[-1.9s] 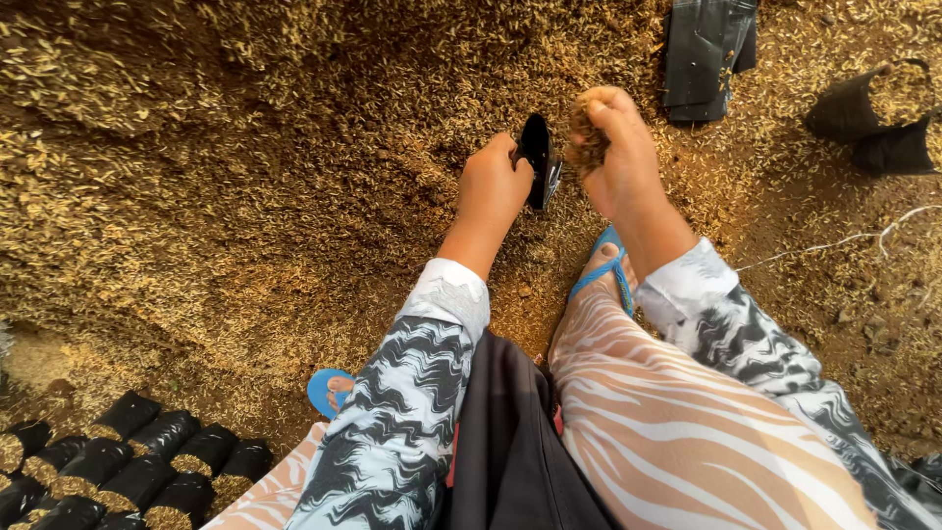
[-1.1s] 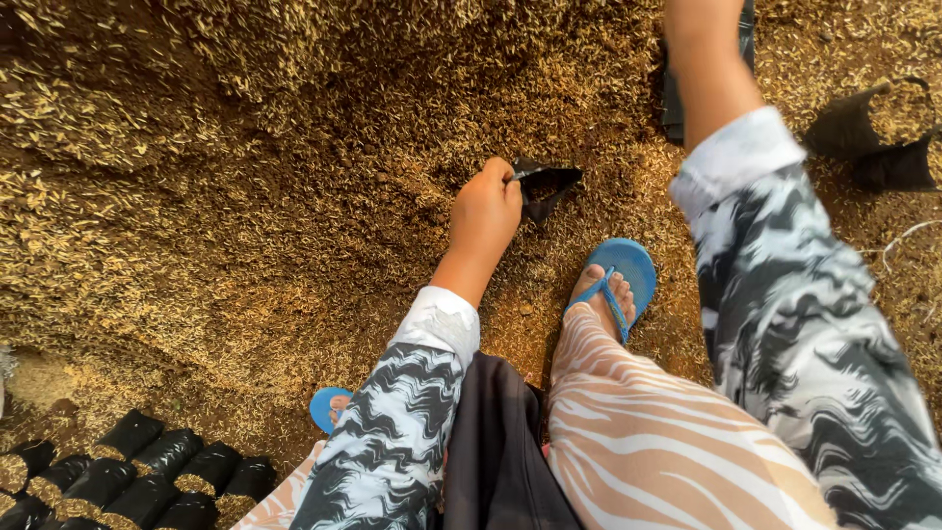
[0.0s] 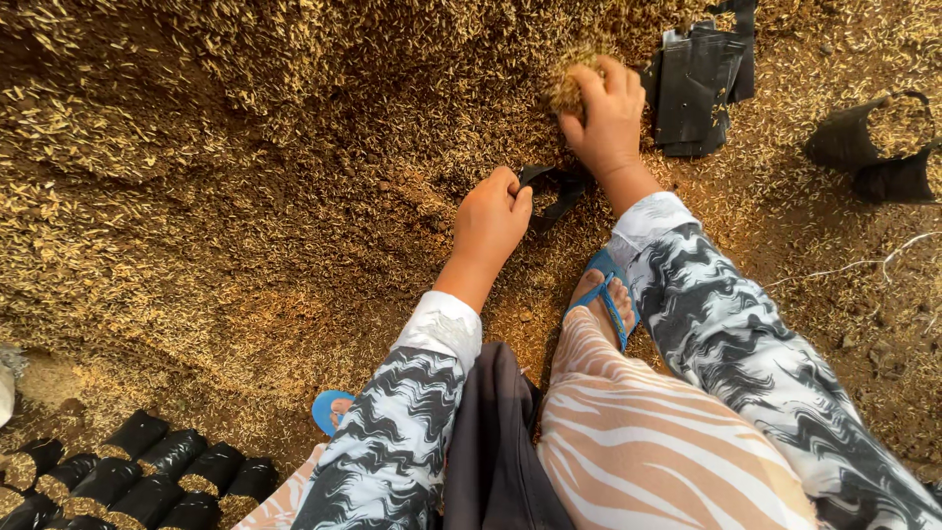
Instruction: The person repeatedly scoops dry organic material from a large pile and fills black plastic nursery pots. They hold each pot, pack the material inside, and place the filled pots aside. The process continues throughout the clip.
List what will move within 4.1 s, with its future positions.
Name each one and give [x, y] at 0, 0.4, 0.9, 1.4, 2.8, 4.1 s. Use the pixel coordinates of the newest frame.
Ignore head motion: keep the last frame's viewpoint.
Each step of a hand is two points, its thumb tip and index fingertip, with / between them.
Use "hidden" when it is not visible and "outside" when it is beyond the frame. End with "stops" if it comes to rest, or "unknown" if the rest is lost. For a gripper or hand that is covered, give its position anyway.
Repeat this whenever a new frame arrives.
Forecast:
black plastic nursery pot: [549, 194] [550, 194] [540, 195] [528, 201] [535, 208] [539, 199]
left hand: [530, 190]/[513, 194] [536, 200]/[516, 207] [522, 198]/[510, 210] [508, 208]/[494, 224] [522, 220]/[507, 232] [508, 208]/[509, 223]
right hand: [563, 114]/[577, 70] [582, 128]/[588, 115] [564, 185]/[590, 164] [560, 193]/[564, 168] [586, 158]/[587, 152] [603, 178]/[622, 141]

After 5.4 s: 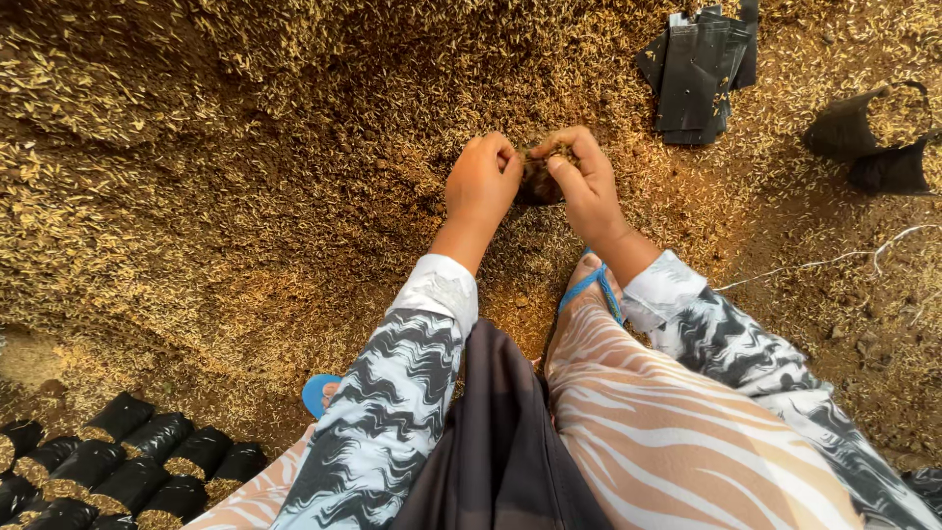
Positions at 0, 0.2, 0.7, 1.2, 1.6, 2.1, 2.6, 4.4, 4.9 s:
black plastic nursery pot: [539, 177] [542, 177] [521, 187] [537, 176] [515, 178] [537, 175] [534, 165] [576, 120] [577, 98]
left hand: [520, 158]/[508, 160] [519, 166]/[497, 175] [531, 209]/[512, 215] [496, 237]/[481, 238] [519, 204]/[493, 207] [513, 178]/[503, 181] [517, 183]/[497, 189] [532, 133]/[526, 138] [526, 111]/[520, 116]
right hand: [557, 160]/[548, 148] [572, 158]/[577, 146] [514, 152]/[519, 126] [457, 151]/[442, 130] [524, 151]/[518, 138] [554, 231]/[531, 190] [556, 219]/[534, 193] unknown

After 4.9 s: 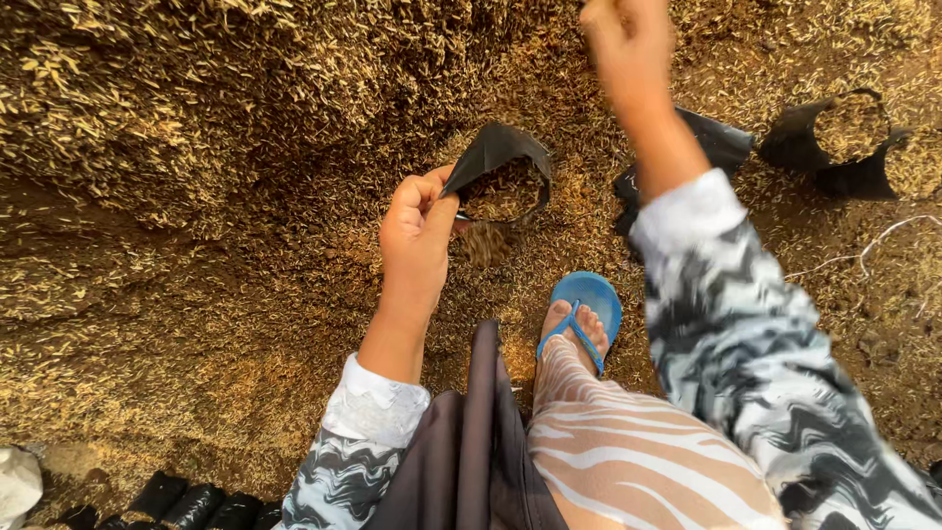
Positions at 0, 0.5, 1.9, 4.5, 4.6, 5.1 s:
black plastic nursery pot: [497, 177] [495, 166] [471, 151] [489, 165] [478, 172] [381, 240]
left hand: [451, 197]/[446, 205] [447, 189]/[444, 193] [418, 180]/[418, 181] [434, 193]/[434, 191] [425, 202]/[424, 203] [343, 269]/[342, 284]

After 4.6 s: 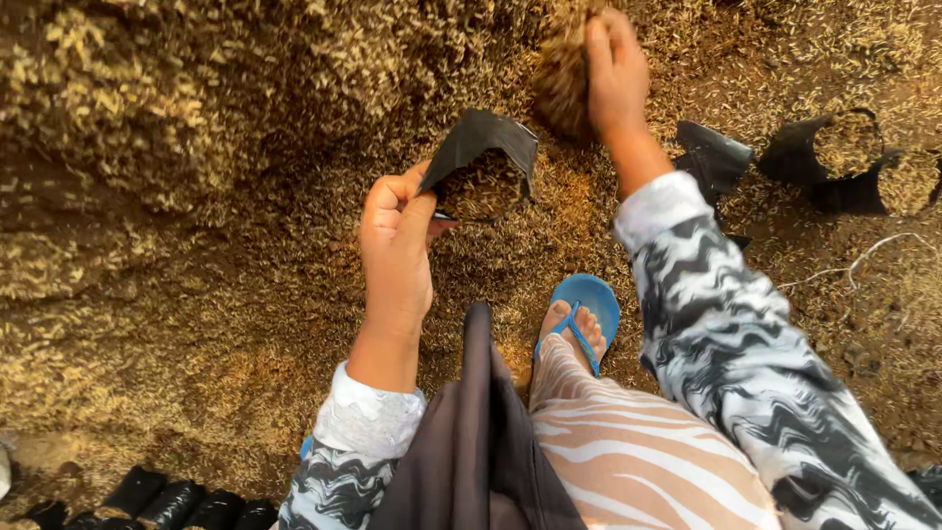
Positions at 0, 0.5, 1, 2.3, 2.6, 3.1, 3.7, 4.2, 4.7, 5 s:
black plastic nursery pot: [480, 168] [379, 231] [389, 278] [415, 272] [412, 268] [361, 230] [380, 223] [378, 230] [373, 232] [369, 232]
left hand: [426, 195]/[425, 196] [339, 259]/[338, 274] [362, 297]/[362, 306] [396, 272]/[402, 284] [383, 272]/[389, 284] [352, 249]/[353, 271] [367, 248]/[370, 267] [377, 256]/[381, 270] [350, 239]/[343, 246] [347, 239]/[345, 244]
right hand: [592, 30]/[588, 25] [449, 240]/[462, 174] [429, 238]/[412, 224] [414, 247]/[425, 240] [429, 259]/[435, 251] [377, 246]/[360, 239] [415, 261]/[371, 245] [433, 193]/[426, 177] [355, 214]/[338, 207] [391, 259]/[359, 242]

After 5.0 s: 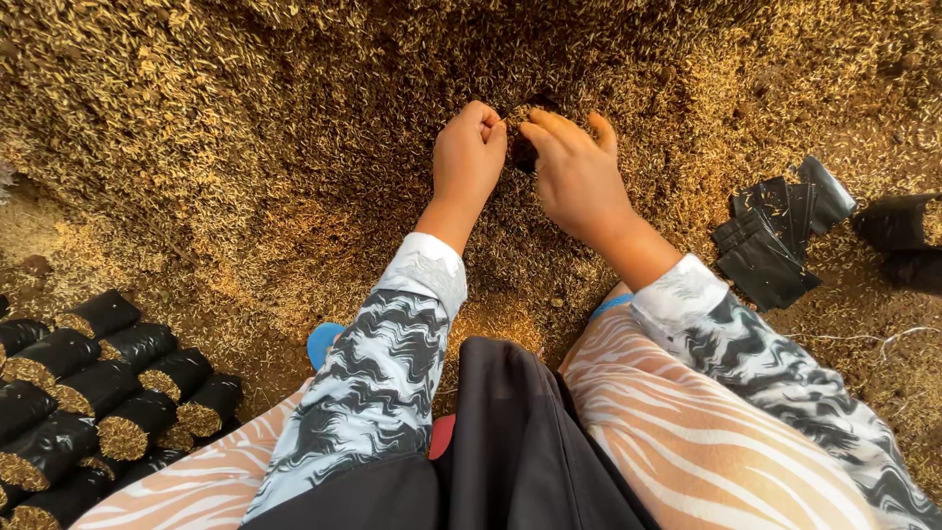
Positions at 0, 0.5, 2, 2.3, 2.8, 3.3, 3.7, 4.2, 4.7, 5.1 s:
black plastic nursery pot: [525, 130] [518, 134] [521, 139] [515, 145] [519, 134] [513, 136] [517, 143] [514, 144] [518, 136] [514, 148]
left hand: [501, 126]/[496, 130] [506, 130]/[487, 135] [496, 151]/[486, 159] [499, 148]/[482, 164] [513, 113]/[498, 109] [504, 145]/[479, 123] [496, 153]/[478, 166] [493, 155]/[482, 164] [490, 155]/[481, 161] [500, 136]/[493, 123]
right hand: [549, 159]/[531, 127] [557, 165]/[531, 133] [524, 194]/[514, 140] [542, 180]/[533, 122] [526, 121]/[545, 105] [516, 149]/[546, 123] [586, 153]/[590, 131] [541, 104]/[526, 101] [511, 202]/[505, 146] [534, 124]/[540, 96]

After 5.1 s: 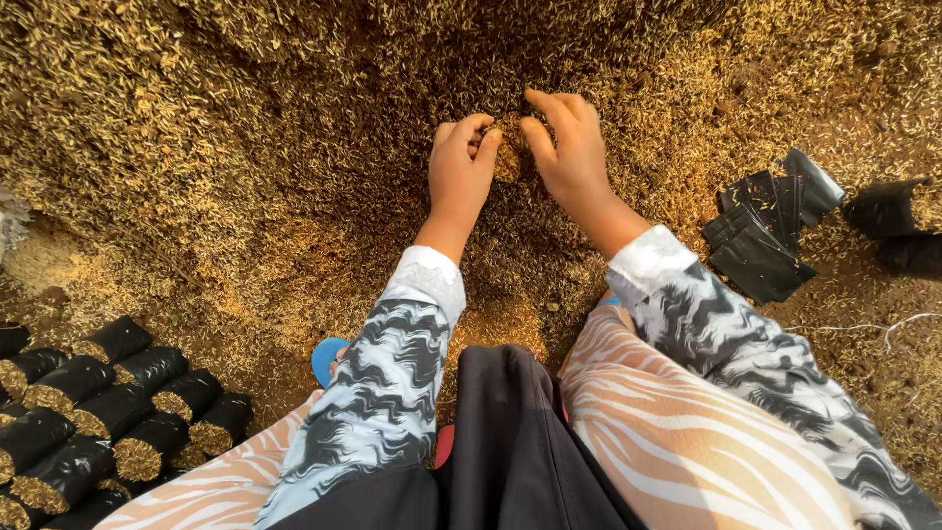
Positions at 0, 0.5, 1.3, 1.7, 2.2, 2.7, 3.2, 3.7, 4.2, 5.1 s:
black plastic nursery pot: [509, 147] [510, 154] [505, 157] [733, 201] [884, 308] [902, 293] stops
stack of flat black plastic bags: [767, 225] [767, 225] [767, 225] [767, 225] [767, 225] [774, 216] [773, 182] [779, 169] [781, 146] [781, 146]
left hand: [496, 136]/[488, 124] [497, 138]/[477, 140] [485, 162]/[478, 168] [650, 184]/[641, 189] [687, 205]/[676, 207] [671, 205]/[662, 208] [656, 202]/[648, 206] [649, 201]/[641, 204] [651, 201]/[643, 205] [659, 208]/[654, 208]
right hand: [528, 123]/[533, 94] [528, 127]/[541, 107] [504, 192]/[485, 134] [706, 237]/[749, 177] [860, 302]/[934, 302] [744, 269]/[805, 231] [771, 212]/[801, 198] [762, 202]/[815, 194] [739, 207]/[755, 209] [758, 201]/[761, 220]

